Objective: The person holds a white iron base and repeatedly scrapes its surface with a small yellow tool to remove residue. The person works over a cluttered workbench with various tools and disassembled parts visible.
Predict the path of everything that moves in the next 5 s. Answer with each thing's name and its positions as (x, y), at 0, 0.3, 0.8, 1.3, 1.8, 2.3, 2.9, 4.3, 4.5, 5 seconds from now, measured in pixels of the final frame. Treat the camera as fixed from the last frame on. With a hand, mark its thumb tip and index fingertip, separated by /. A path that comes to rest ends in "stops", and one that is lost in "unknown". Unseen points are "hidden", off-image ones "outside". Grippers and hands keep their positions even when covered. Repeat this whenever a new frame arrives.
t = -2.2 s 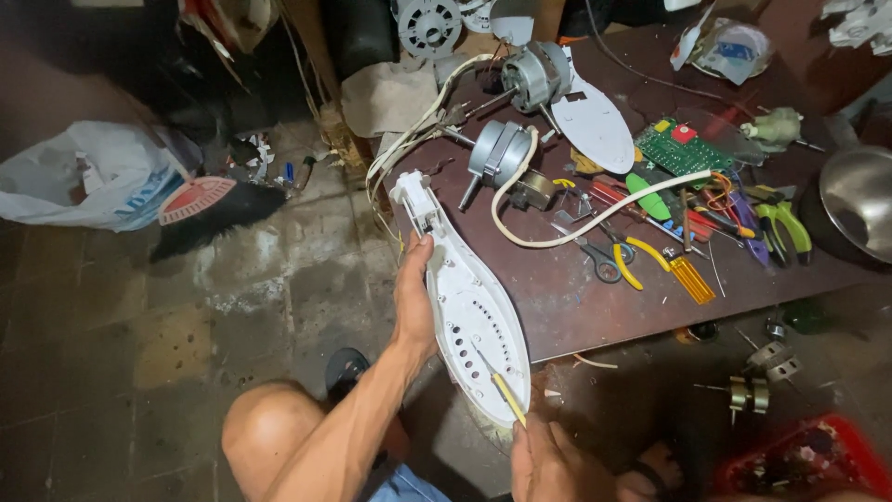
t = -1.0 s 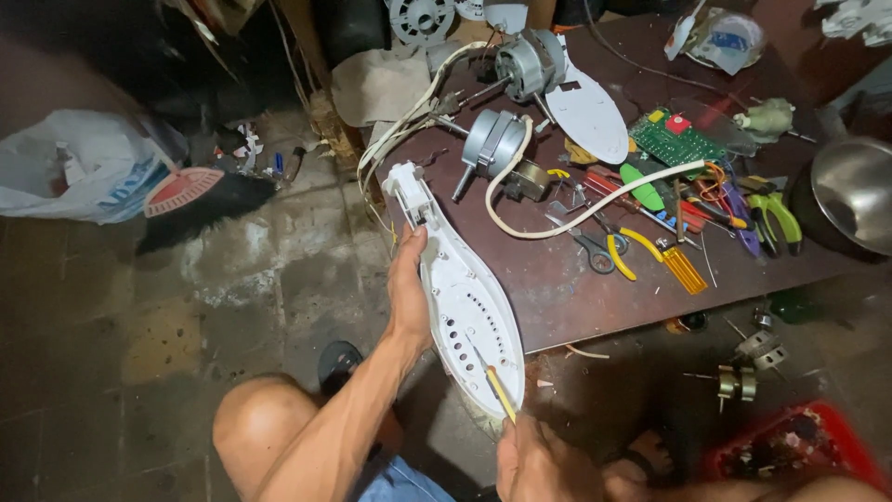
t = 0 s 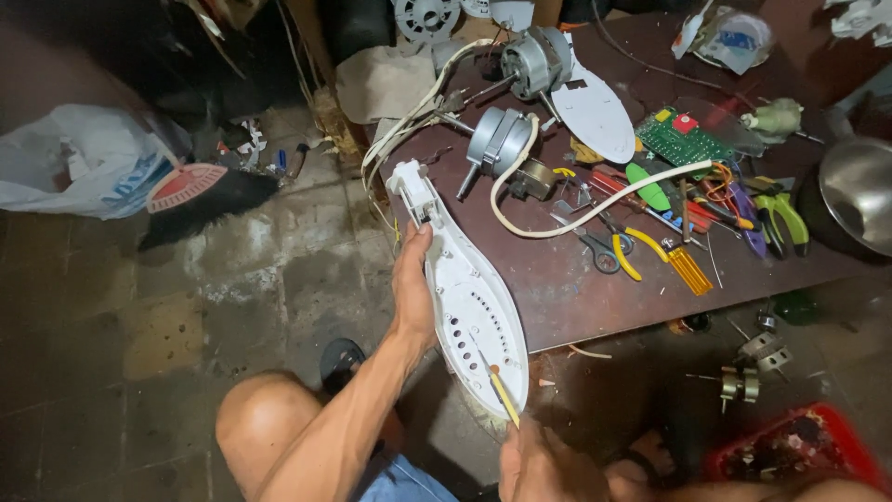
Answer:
right hand: (513, 435)/(520, 446) (510, 434)/(521, 445) (513, 440)/(524, 450) (522, 442)/(528, 453) (512, 441)/(523, 456) (523, 446)/(525, 438) (521, 423)/(533, 427) (512, 438)/(527, 434) (514, 441)/(526, 442) (518, 452)/(524, 459)

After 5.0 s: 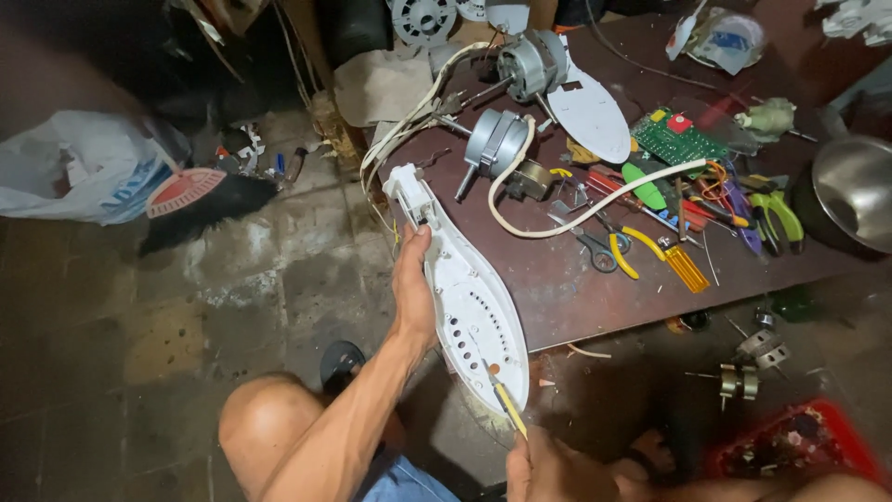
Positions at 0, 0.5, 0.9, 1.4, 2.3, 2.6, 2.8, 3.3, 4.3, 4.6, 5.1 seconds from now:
thin yellow metal-tipped tool: (510, 409) (556, 412) (626, 394) (562, 376) (547, 375) stops
left hand: (419, 231)/(405, 226) (420, 231)/(407, 223) (413, 226)/(417, 214) (413, 228)/(444, 236) stops
right hand: (517, 450)/(524, 458) (578, 473)/(579, 455) (621, 434)/(624, 447) (562, 387)/(564, 403) (550, 385)/(548, 391) stops

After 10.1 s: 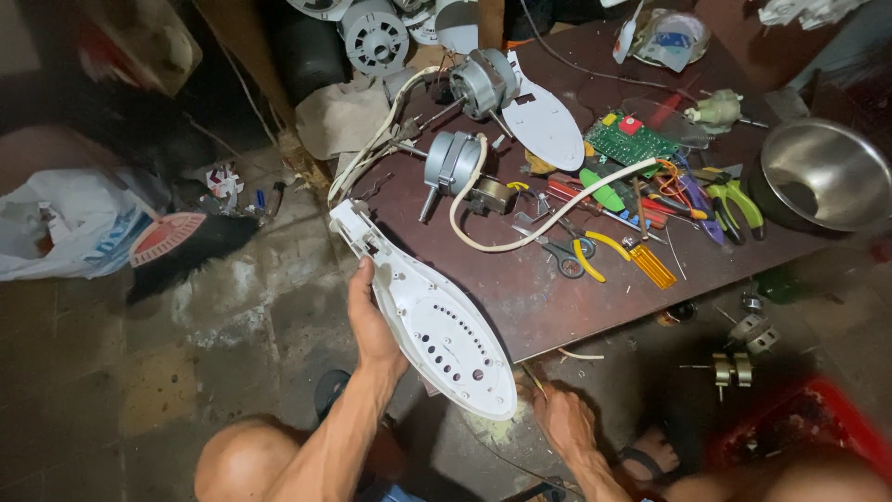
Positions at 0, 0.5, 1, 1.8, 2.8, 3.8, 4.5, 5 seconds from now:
thin yellow metal-tipped tool: (537, 382) (537, 382) (537, 382) (536, 382) (536, 383) (550, 389) (549, 421) (515, 415)
left hand: (366, 264)/(400, 256) (366, 264)/(400, 258) (367, 264)/(400, 256) (368, 264)/(400, 257) (366, 264)/(400, 257) (368, 263)/(399, 255) (378, 260)/(384, 246) (370, 267)/(390, 253)
right hand: (539, 395)/(542, 399) (540, 395)/(544, 402) (540, 396)/(542, 402) (538, 395)/(542, 401) (538, 395)/(540, 406) (550, 400)/(549, 410) (565, 464)/(565, 464) (527, 449)/(528, 437)

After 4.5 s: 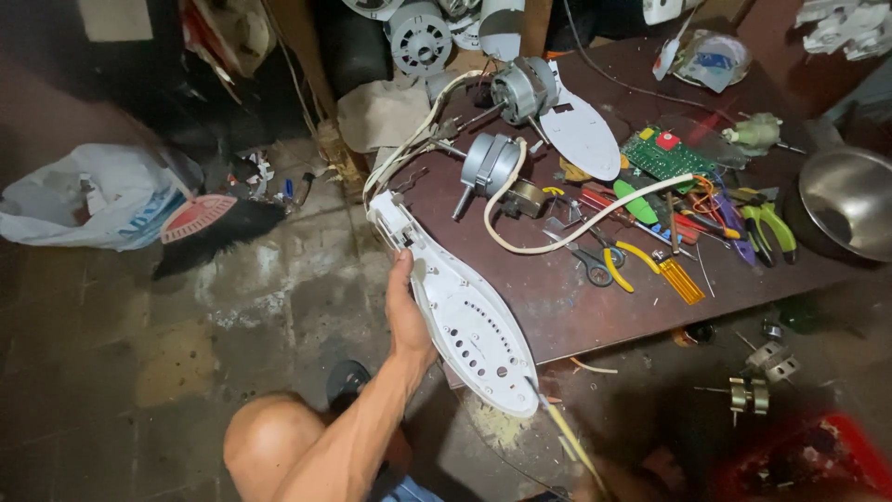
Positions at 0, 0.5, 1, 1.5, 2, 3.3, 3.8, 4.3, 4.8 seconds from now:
thin yellow metal-tipped tool: (563, 427) (531, 416) (529, 413) (525, 413) stops
left hand: (416, 250)/(419, 239) (406, 257)/(424, 245) (407, 257)/(423, 244) (407, 257)/(425, 244) (403, 257)/(418, 244) (399, 256)/(408, 224) (401, 256)/(413, 224) stops
right hand: (577, 470)/(576, 470) (543, 450)/(543, 440) (542, 448)/(541, 436) (541, 449)/(541, 436) (535, 445)/(536, 428) (525, 451)/(528, 400) (522, 451)/(527, 410) (526, 449)/(528, 422) (525, 447)/(528, 429)

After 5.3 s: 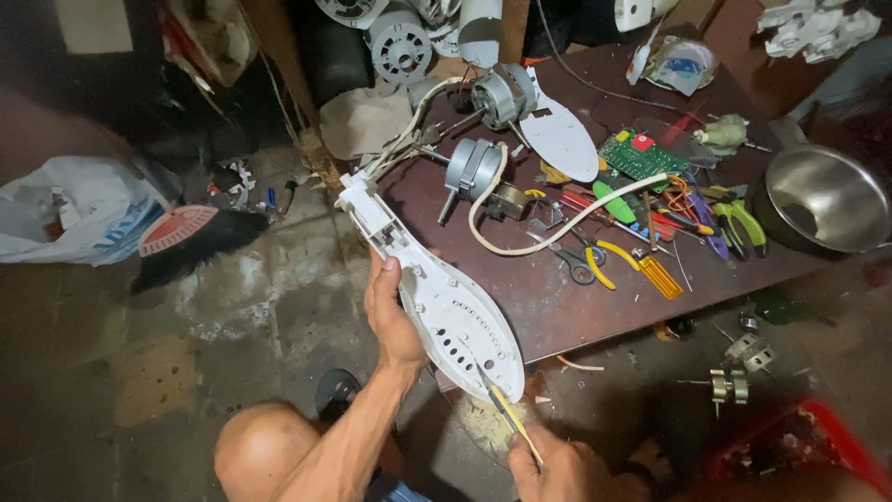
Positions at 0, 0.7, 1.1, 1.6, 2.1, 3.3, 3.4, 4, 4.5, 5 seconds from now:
thin yellow metal-tipped tool: (507, 411) (508, 410) (519, 415) (514, 393) (513, 392) (510, 401) (508, 402) (505, 399) (507, 405) (509, 410)
left hand: (393, 263)/(397, 228) (394, 262)/(402, 232) (397, 261)/(383, 233) (395, 259)/(385, 226) (394, 258)/(384, 225) (403, 261)/(380, 242) (405, 261)/(382, 241) (401, 259)/(390, 227) stops
right hand: (516, 448)/(517, 449) (521, 446)/(526, 452) (533, 452)/(532, 450) (530, 428)/(532, 421) (531, 426)/(537, 423) (517, 442)/(519, 415) (517, 441)/(520, 418) (515, 437)/(522, 422) (508, 430)/(509, 399) (486, 457)/(491, 423)

